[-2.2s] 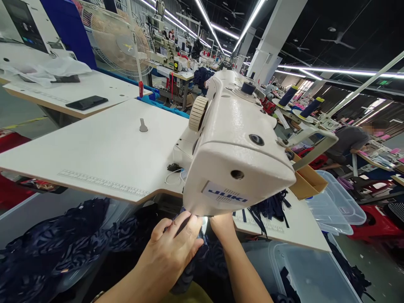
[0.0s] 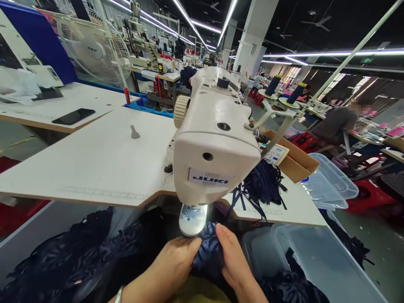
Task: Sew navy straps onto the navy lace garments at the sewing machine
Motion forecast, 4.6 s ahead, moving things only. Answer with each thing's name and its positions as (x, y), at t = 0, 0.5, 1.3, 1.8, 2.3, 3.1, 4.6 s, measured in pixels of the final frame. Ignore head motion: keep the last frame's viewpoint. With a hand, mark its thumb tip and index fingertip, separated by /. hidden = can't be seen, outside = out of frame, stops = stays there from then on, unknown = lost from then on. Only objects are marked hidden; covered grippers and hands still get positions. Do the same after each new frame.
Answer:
navy lace bra: (207, 248) (204, 273) (198, 237) (200, 238) (204, 235) (214, 236) (205, 235)
left hand: (185, 257)/(201, 251) (200, 281)/(209, 245) (194, 229)/(204, 216) (199, 227)/(204, 213) (197, 226)/(202, 213) (219, 253)/(205, 216) (179, 231)/(201, 217)
right hand: (218, 224)/(211, 237) (197, 255)/(195, 260) (209, 207)/(210, 206) (209, 206)/(211, 207) (216, 210)/(215, 212) (244, 217)/(248, 232) (208, 206)/(201, 215)

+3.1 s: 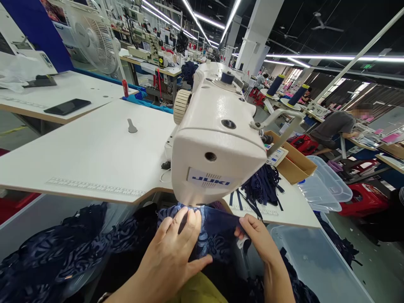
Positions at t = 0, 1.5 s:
navy lace bra: (210, 236) (201, 236)
left hand: (214, 254)/(202, 216) (174, 230)/(198, 217)
right hand: (241, 217)/(244, 232) (205, 206)/(198, 215)

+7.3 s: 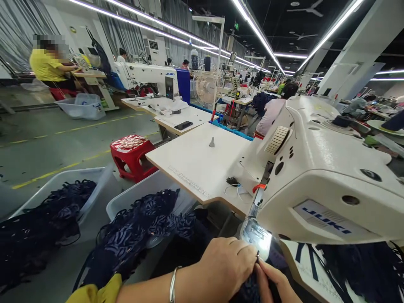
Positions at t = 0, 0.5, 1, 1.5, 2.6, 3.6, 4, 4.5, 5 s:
navy lace bra: (247, 289) (246, 275) (255, 298) (246, 275) (259, 296) (259, 264) (267, 265) (273, 276) (275, 275)
navy strap: (258, 256) (264, 260) (270, 263) (247, 257) (282, 288) (282, 247) hidden hidden hidden
left hand: (251, 263)/(254, 261) (255, 275)/(249, 273) (254, 275)/(256, 271) (235, 250)/(233, 245) (256, 281)/(260, 282) (254, 249)/(266, 244) (254, 260)/(268, 257) (266, 257)/(270, 247) (264, 253)/(272, 242)

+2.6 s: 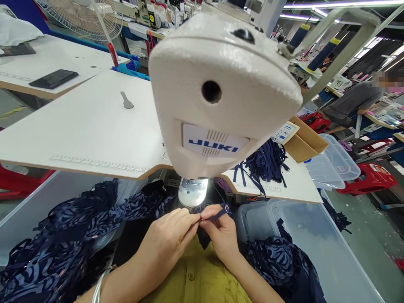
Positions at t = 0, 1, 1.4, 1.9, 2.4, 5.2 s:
navy lace bra: (201, 231) (195, 211) (204, 206) (209, 211) (210, 210) (207, 215)
navy strap: (216, 215) (212, 187) hidden hidden hidden hidden
left hand: (195, 225)/(200, 222) (186, 204)/(198, 192) (191, 211)/(203, 201) (198, 204)/(202, 193) (196, 202)/(202, 189) (192, 230)/(189, 232)
right hand: (203, 220)/(201, 219) (201, 191)/(200, 187) (207, 180)/(207, 177) (206, 170)/(199, 172) (207, 171)/(199, 172) (209, 211)/(208, 205)

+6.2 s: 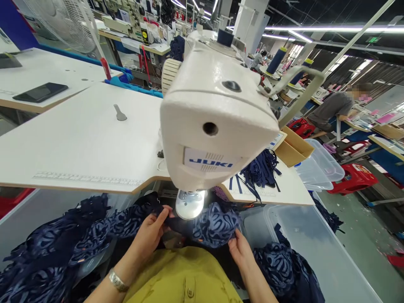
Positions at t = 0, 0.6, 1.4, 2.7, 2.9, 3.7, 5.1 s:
navy lace bra: (208, 226) (187, 228) (203, 221) (199, 215) stops
left hand: (169, 209)/(173, 213) (191, 246)/(185, 245) (186, 221)/(197, 207) (189, 220)/(194, 202) (189, 219)/(194, 201) (177, 219)/(191, 207) (172, 219)/(193, 203)

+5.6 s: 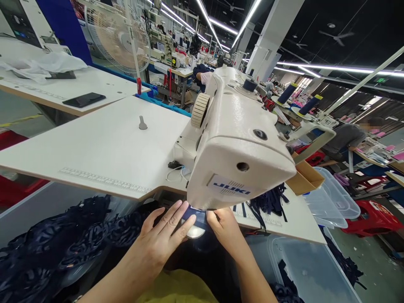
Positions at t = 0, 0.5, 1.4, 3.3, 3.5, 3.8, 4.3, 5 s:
navy lace bra: (201, 231) (203, 234) (196, 254) hidden hidden (193, 240) (198, 236) (197, 233)
navy strap: hidden hidden hidden (274, 200) (270, 202) (254, 215) (219, 211) (218, 208)
left hand: (185, 235)/(195, 218) (192, 236)/(199, 218) (173, 238)/(192, 226) unknown
right hand: (210, 210)/(205, 219) (212, 213)/(211, 205) (201, 214)/(203, 223) (270, 192)/(270, 193) (270, 196)/(271, 201) (256, 211)/(252, 213) (223, 201)/(219, 208) (209, 211)/(209, 200)

